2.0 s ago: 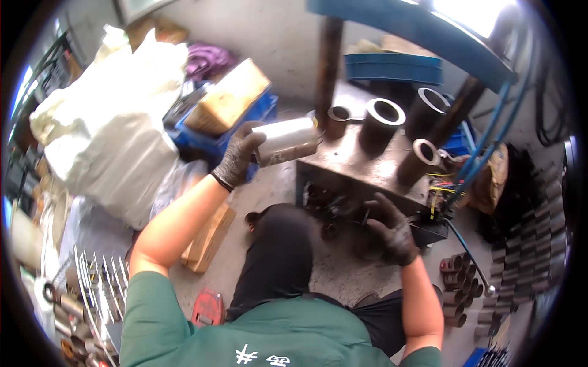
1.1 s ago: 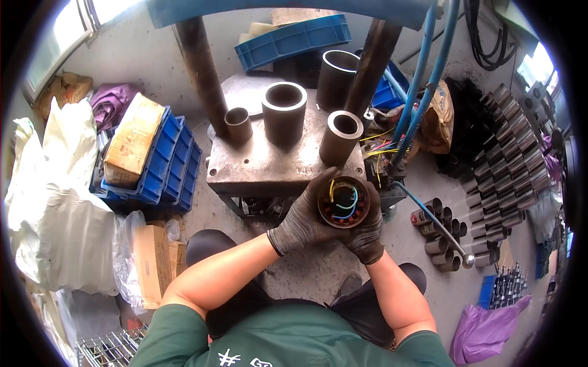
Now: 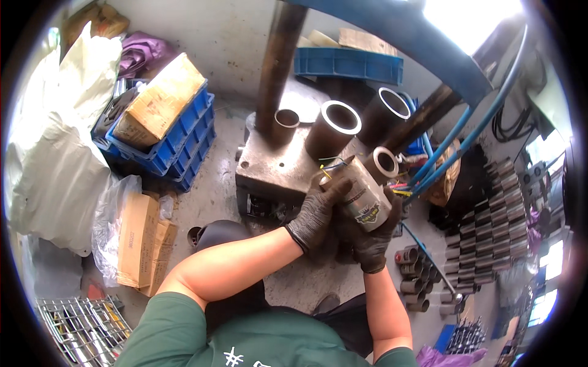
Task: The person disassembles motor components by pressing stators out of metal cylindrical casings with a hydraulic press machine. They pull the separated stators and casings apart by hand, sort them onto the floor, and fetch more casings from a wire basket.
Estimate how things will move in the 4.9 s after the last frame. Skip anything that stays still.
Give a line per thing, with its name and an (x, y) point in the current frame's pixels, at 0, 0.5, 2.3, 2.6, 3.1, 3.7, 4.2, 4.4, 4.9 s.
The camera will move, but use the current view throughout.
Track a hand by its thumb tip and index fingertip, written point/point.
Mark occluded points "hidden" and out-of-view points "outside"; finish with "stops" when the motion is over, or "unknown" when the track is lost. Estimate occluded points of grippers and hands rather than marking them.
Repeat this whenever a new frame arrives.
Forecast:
shiny steel motor casing with label: (360, 194) (368, 114) (356, 107) stops
thick-walled steel sleeve: (380, 166) (380, 166) (380, 166) (373, 168) (356, 199) (341, 55) (331, 48) (334, 47) (329, 62)
blue lever with steel ball knob: (430, 259) hidden (438, 241) hidden hidden hidden (443, 233) (443, 233) (446, 236)
left hand: (351, 182)/(353, 164) (357, 172)/(357, 171) (339, 188)/(335, 175) (368, 183)/(362, 155) (359, 200)/(351, 174) (365, 59)/(351, 31) (377, 68)/(353, 42) (372, 69)/(355, 47) (282, 134)/(271, 123)
right hand: (344, 225)/(398, 197) (386, 114)/(401, 96) (472, 257)/(477, 249) (485, 221)/(487, 217) (483, 224)/(485, 219) (487, 223)/(484, 223) (490, 226)/(485, 225) (488, 224)/(485, 221) (490, 227)/(489, 223)

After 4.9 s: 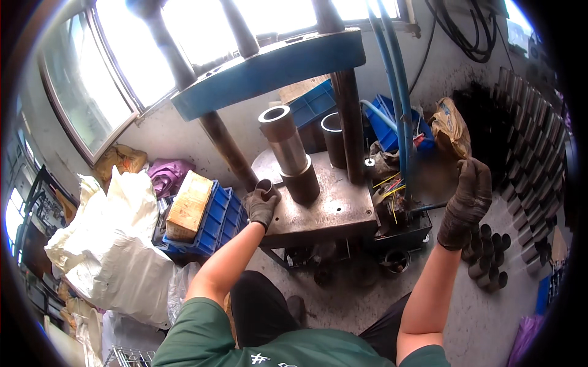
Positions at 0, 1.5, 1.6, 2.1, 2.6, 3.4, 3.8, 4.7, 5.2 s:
thick-walled steel sleeve: (278, 125) (287, 119) (288, 120) (292, 120) (295, 119) (296, 122) (296, 125) (295, 131) hidden
small thin steel tube: (265, 190) (268, 97) (268, 96) (271, 99) (275, 101) (279, 109) (281, 113) (285, 121) (307, 129)
blue lever with steel ball knob: (432, 206) (416, 237) (422, 244) (419, 257) (417, 256) (416, 255) (419, 252) (414, 204) (427, 185)
left hand: (275, 196)/(265, 191) (288, 105)/(267, 105) (287, 105)/(266, 106) (290, 110)/(268, 111) (292, 108)/(269, 110) (296, 116)/(271, 114) (298, 121)/(274, 116) (299, 128)/(276, 120) (320, 139)/(290, 117)
right hand: (467, 165)/(464, 160) (426, 263)/(424, 249) (426, 286)/(424, 275) (415, 310)/(426, 306) (418, 303)/(428, 304) (420, 299)/(429, 304) (424, 302)/(428, 296) (434, 158)/(435, 153) (432, 124)/(441, 127)

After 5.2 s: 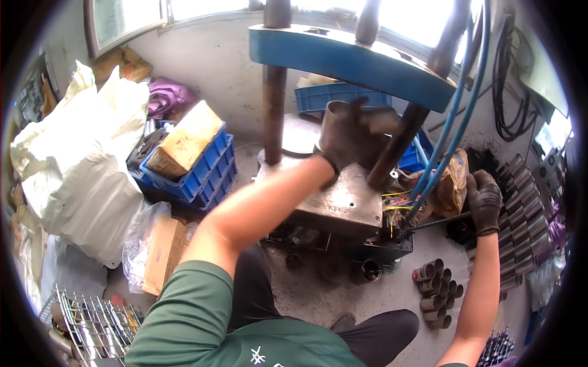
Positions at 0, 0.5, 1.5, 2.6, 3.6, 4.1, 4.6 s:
shiny steel motor casing with label: (336, 114) (336, 114) (327, 125) (335, 110) (349, 211) stops
small thin steel tube: (379, 121) (342, 135) (290, 156) stops
blue lever with steel ball knob: (447, 219) (440, 236) (430, 267) stops
left hand: (385, 137)/(364, 100) (313, 175)/(301, 151) (309, 165)/(307, 165) (337, 170)/(339, 170) (340, 194)/(348, 197) (328, 180)/(350, 190) (341, 197)/(349, 201)
right hand: (471, 175)/(474, 180) (474, 213)/(476, 212) (332, 125)/(361, 96) (344, 105)/(361, 95) (337, 239)/(369, 223) (375, 228)/(340, 224) (341, 240)/(367, 218)

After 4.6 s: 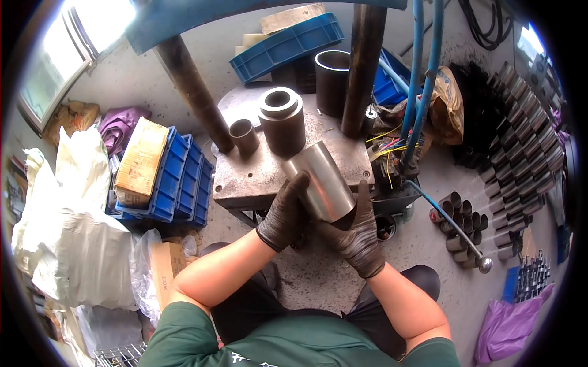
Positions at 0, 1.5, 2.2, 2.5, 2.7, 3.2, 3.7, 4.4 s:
shiny steel motor casing with label: (320, 182) (358, 233) (418, 270) (434, 252) (441, 241) (442, 234) hidden hidden
left hand: (299, 173)/(322, 168) (333, 232)/(337, 195) (305, 207)/(308, 181) (308, 211)/(312, 182) (302, 210)/(305, 179) (320, 213)/(315, 182) (296, 173)/(293, 162) (268, 145)/(263, 137)
right hand: (322, 223)/(351, 181) (375, 235)/(369, 220) (417, 268)/(412, 268) (434, 254)/(430, 254) (441, 240)/(436, 241) (425, 245)/(424, 245) (370, 221)/(367, 201) (274, 134)/(271, 96)

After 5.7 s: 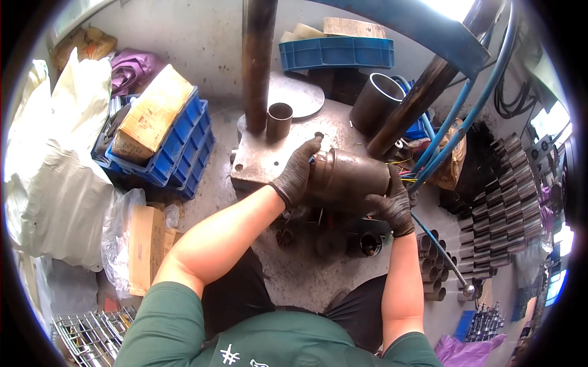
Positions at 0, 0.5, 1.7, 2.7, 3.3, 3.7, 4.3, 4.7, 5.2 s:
stator with coloured wires: (315, 165) (254, 161) (309, 168) (318, 181) (340, 228) (347, 229) (413, 312) (345, 356) (360, 337)
thick-walled steel sleeve: (325, 171) (284, 167) (342, 175) (370, 161) stops
wide dark steel cylinder: (359, 182) (355, 166) (337, 120) stops
left hand: (318, 141)/(327, 143) (252, 135)/(262, 137) (315, 162)/(309, 137) (307, 157)/(323, 142) (346, 224)/(362, 200) (330, 167)/(331, 151) (326, 197)/(340, 173) (307, 201)/(319, 192) (295, 237)/(304, 235)
right hand: (368, 198)/(383, 163) (360, 177)/(365, 162) (363, 181)/(354, 180) (366, 191)/(367, 184) (360, 220)/(337, 233) (356, 246)/(352, 230) (413, 312)/(413, 317) (348, 353)/(345, 357) (354, 345)/(349, 345)

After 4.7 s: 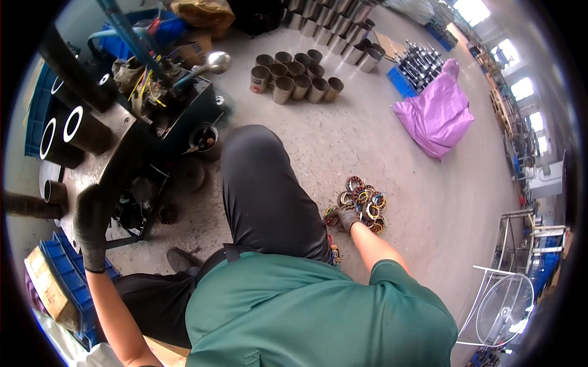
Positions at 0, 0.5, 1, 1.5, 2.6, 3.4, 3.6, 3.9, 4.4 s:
stator with coloured wires: (333, 217) (326, 189) hidden hidden hidden hidden hidden hidden hidden
plain shiny steel motor casing: hidden hidden hidden hidden outside hidden hidden hidden (118, 151)
left hand: (101, 203)/(98, 189) (135, 223)/(137, 215) (147, 201)/(144, 190) (93, 228)/(85, 224) outside unknown
right hand: (331, 213)/(333, 218) (331, 199)/(328, 204) (324, 180)/(327, 176) (106, 180)/(98, 179) (68, 225)/(60, 226) (154, 167)/(145, 168) (156, 189)/(147, 192) (133, 247)/(127, 244) (129, 167)/(119, 168)

